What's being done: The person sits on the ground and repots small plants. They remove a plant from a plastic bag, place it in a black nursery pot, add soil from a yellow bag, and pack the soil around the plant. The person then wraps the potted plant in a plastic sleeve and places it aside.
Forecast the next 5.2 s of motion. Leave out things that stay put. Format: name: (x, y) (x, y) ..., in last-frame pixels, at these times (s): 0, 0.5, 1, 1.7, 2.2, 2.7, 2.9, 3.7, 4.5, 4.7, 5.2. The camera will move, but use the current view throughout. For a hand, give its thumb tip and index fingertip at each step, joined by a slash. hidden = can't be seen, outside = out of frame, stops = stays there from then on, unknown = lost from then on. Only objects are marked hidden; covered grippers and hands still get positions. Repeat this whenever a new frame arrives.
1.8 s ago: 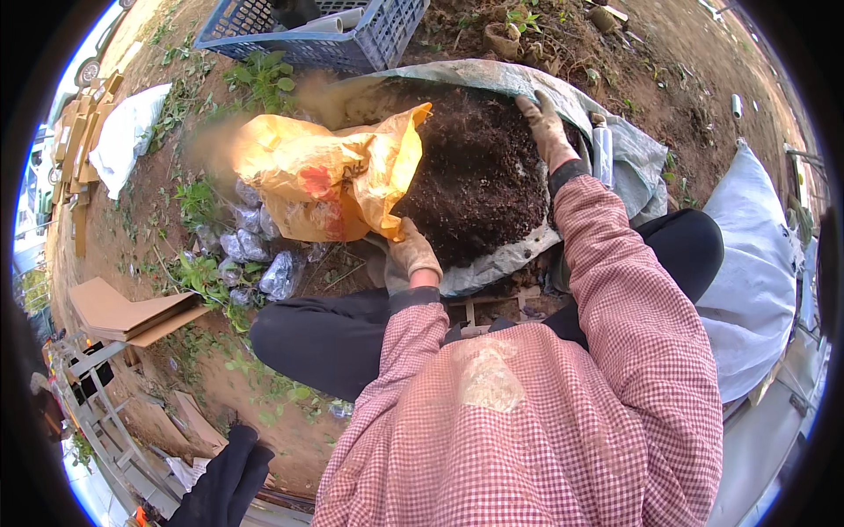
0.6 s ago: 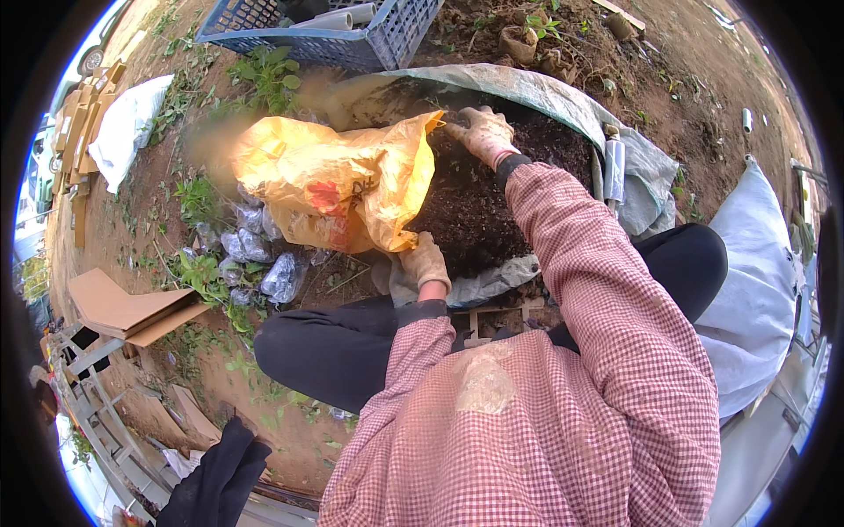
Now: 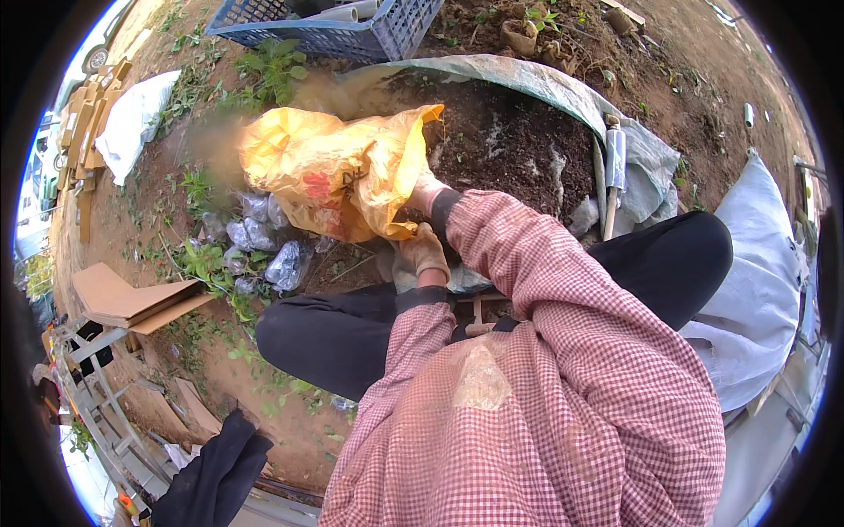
left hand: (424, 225)/(410, 226) (427, 221)/(419, 222) (392, 199)/(390, 200) (410, 216)/(403, 224) (410, 215)/(406, 224) (407, 220)/(405, 227) (397, 221)/(395, 227) (409, 218)/(411, 230) (403, 225)/(391, 229) (398, 219)/(391, 217) (389, 211)/(381, 208)
right hand: (393, 175)/(395, 154) (464, 186)/(504, 183) (385, 143)/(385, 139) (401, 161)/(412, 149) (426, 142)/(437, 121) (570, 76)/(571, 70) (549, 101)/(550, 91) (494, 107)/(508, 84) (487, 257)/(467, 243) (497, 225)/(488, 215) (504, 238)/(500, 217)

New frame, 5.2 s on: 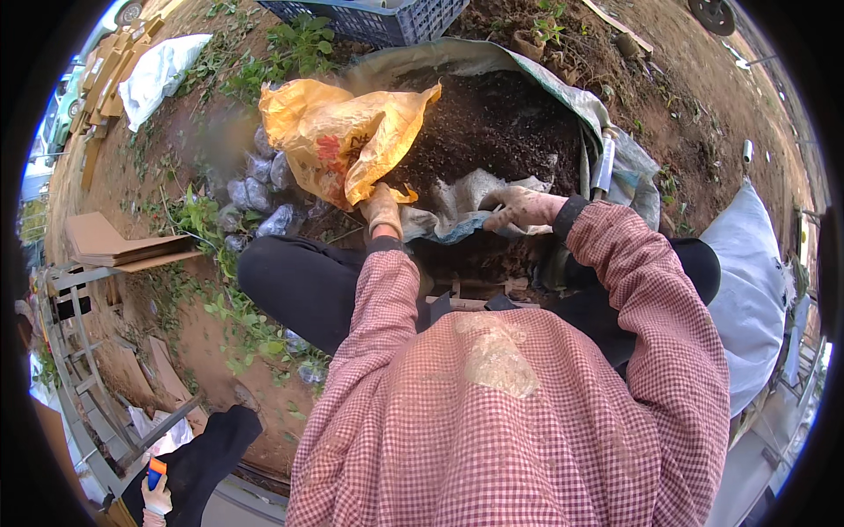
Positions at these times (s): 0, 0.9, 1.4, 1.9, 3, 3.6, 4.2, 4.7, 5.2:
yellow plastic bag: (343, 137) (339, 145) (338, 133) (342, 140) (342, 140) (342, 140) (323, 127) stops
grey-green woven tarp with soil: (494, 142) (516, 142) (516, 142) (520, 152) (518, 130) (503, 157) (510, 145) stops
plastic film roll on a stick: (604, 163) (604, 163) (604, 162) (610, 156) (670, 82) (637, 159) (629, 167) stops
left hand: (384, 189)/(377, 186) (405, 197)/(401, 206) (437, 185)/(394, 178) (540, 234)/(551, 218) (567, 192)/(577, 185) (453, 155)/(421, 113) (383, 101)/(376, 85) (388, 106)/(389, 91) (392, 104)/(396, 91)
right hand: (489, 217)/(487, 201) (458, 120)/(466, 108) (582, 183)/(610, 182) (571, 163)/(605, 156) (659, 70)/(660, 62) (592, 118)/(602, 107) (434, 144)/(433, 127) (450, 155)/(447, 142) (448, 178)/(443, 166)

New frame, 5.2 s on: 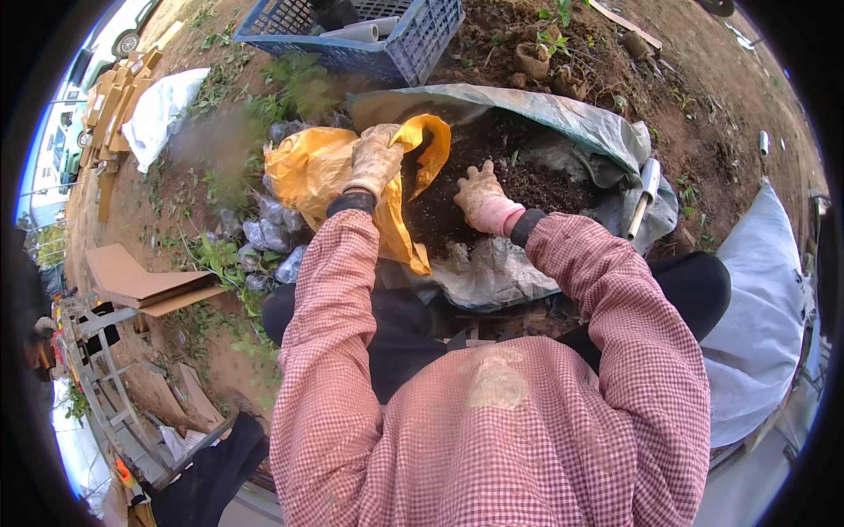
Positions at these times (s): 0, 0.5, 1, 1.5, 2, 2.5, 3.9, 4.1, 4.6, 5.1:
yellow plastic bag: (332, 177) (335, 174) (342, 175) (340, 179) (337, 180) (353, 193) (337, 174) (351, 175) (373, 168) (409, 165)
blue plastic crate: (353, 33) (353, 33) (353, 33) (353, 33) (353, 33) (353, 33) (353, 33) (353, 33) (353, 33) (355, 8)
left hand: (397, 146)/(399, 129) (401, 141)/(399, 122) (415, 143)/(418, 126) (421, 141)/(422, 127) (412, 142)/(411, 127) (456, 210)/(446, 195) (382, 233)/(380, 223) (401, 241)/(407, 227) (445, 240)/(448, 233) (359, 40)/(323, 37)
right hand: (462, 215)/(456, 201) (474, 206)/(461, 192) (473, 199)/(481, 171) (477, 182)/(513, 180) (467, 145)/(489, 126) (455, 211)/(461, 185) (395, 98)/(395, 101) (408, 93)/(405, 94) (447, 101)/(447, 97) (507, 77)/(508, 70)

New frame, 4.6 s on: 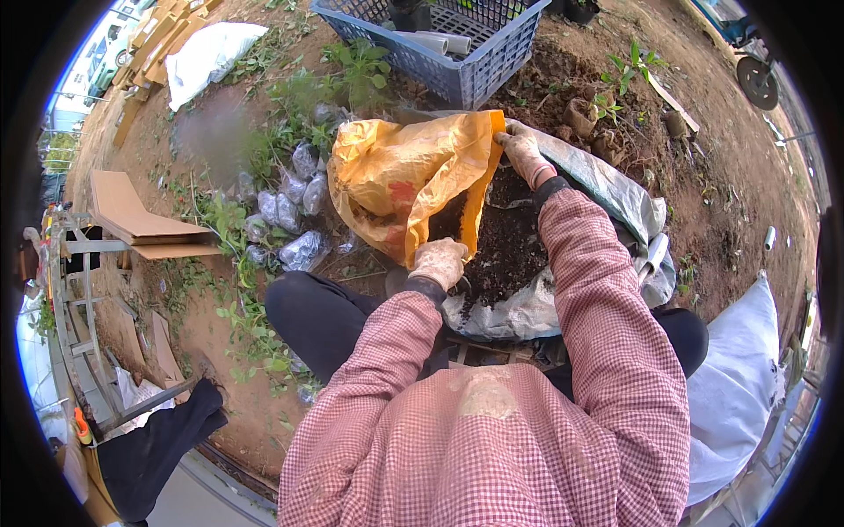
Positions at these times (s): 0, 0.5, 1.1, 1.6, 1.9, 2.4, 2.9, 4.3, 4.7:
yellow plastic bag: (409, 177) (429, 177) stops
blue plastic crate: (433, 42) (439, 12) (434, 22) (426, 16) (425, 18) (437, 19) (433, 23) (437, 37) (435, 25)
tall seedling in black pot: hidden outside outside outside outside outside (590, 102) (553, 102) (553, 102)
leafy seedling with root ball: hidden outside outside outside outside outside outside outside (599, 61)
black plastic nursery pot: (410, 16) (410, 16) (410, 16) (410, 16) (410, 16) (410, 16) (410, 16) outside (555, 102)
left hand: (459, 264)/(462, 257) (435, 51)/(401, 36) (369, 34)/(344, 25) (376, 33)/(364, 24) (377, 32)/(372, 25) (370, 30)/(367, 22) (364, 27)/(362, 25) (372, 29)/(373, 25) (369, 26)/(362, 27)
right hand: (493, 134)/(494, 129) (558, 129)/(560, 122) (472, 6)/outside outside outside outside (602, 107)/(604, 99) outside (593, 123)/(588, 107)

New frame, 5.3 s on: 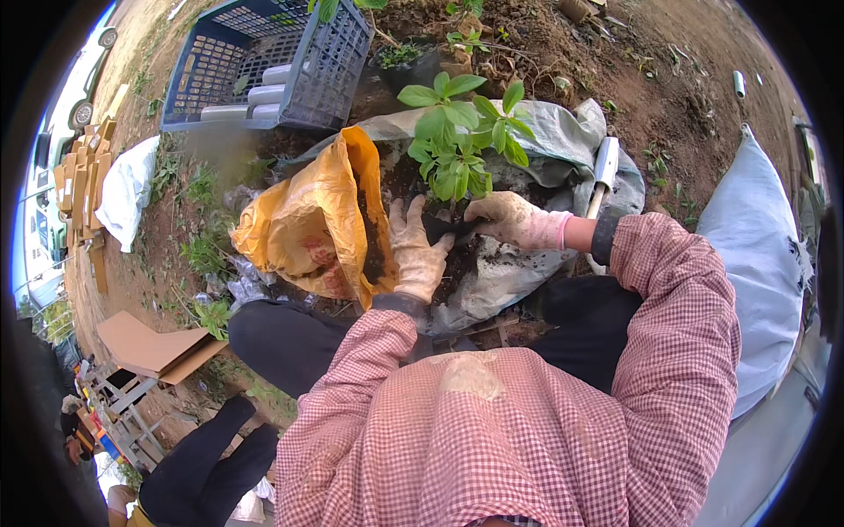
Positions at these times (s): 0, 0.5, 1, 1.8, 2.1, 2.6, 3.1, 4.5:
leafy seedling with root ball: (459, 155) (452, 174) (472, 178) (476, 185) (477, 192) (479, 187) (465, 178) (439, 181)
black plastic nursery pot: (450, 232) (451, 266) (444, 249) (438, 249) (432, 257) (420, 268) (420, 289) (434, 323)
left hand: (449, 236)/(418, 197) (430, 253)/(422, 246) (457, 269)/(409, 243) (421, 261)/(401, 253) (380, 245)/(390, 248) (374, 243)/(389, 253) (383, 256)/(367, 248) (421, 214)/(410, 197)
right hand: (481, 231)/(470, 217) (470, 236)/(457, 226) (473, 214)/(468, 216) (452, 231)/(451, 219) (465, 240)/(446, 223) (459, 208)/(459, 197) (462, 179)/(468, 170) (470, 194)/(475, 178)

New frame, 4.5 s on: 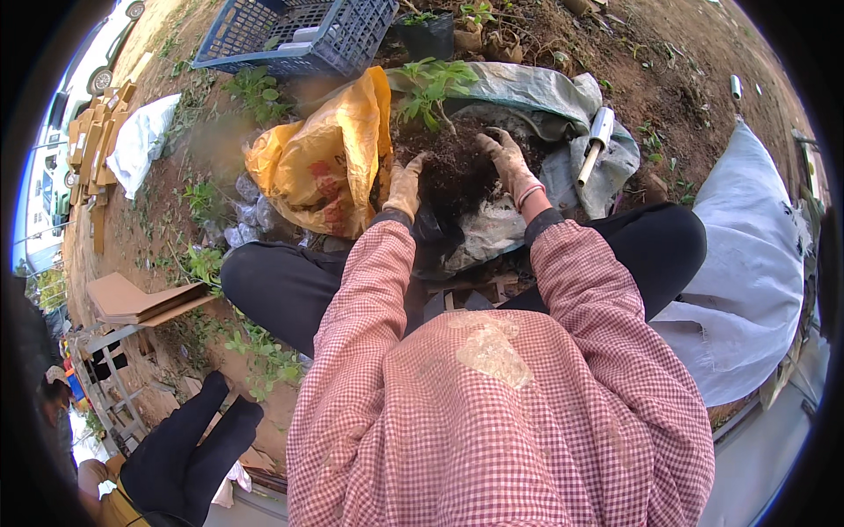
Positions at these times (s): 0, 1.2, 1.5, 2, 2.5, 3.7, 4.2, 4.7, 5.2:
leafy seedling with root ball: (446, 129) (439, 135) (435, 132) (428, 135) (431, 135) (416, 125) (432, 128) (449, 119) (460, 119)
left hand: (426, 159)/(417, 145) (435, 161)/(427, 144) (452, 163)/(433, 147) (429, 160)/(439, 153) (434, 151)/(443, 147) (408, 145)/(429, 127) (418, 152)/(439, 147) (419, 134)/(422, 119) (419, 195)/(419, 162)
right hand: (474, 140)/(479, 131) (470, 151)/(467, 139) (468, 153)/(472, 137) (464, 138)/(459, 127) (456, 144)/(452, 131) (453, 154)/(445, 133) (456, 142)/(450, 138) (464, 137)/(441, 132) (467, 133)/(450, 130)

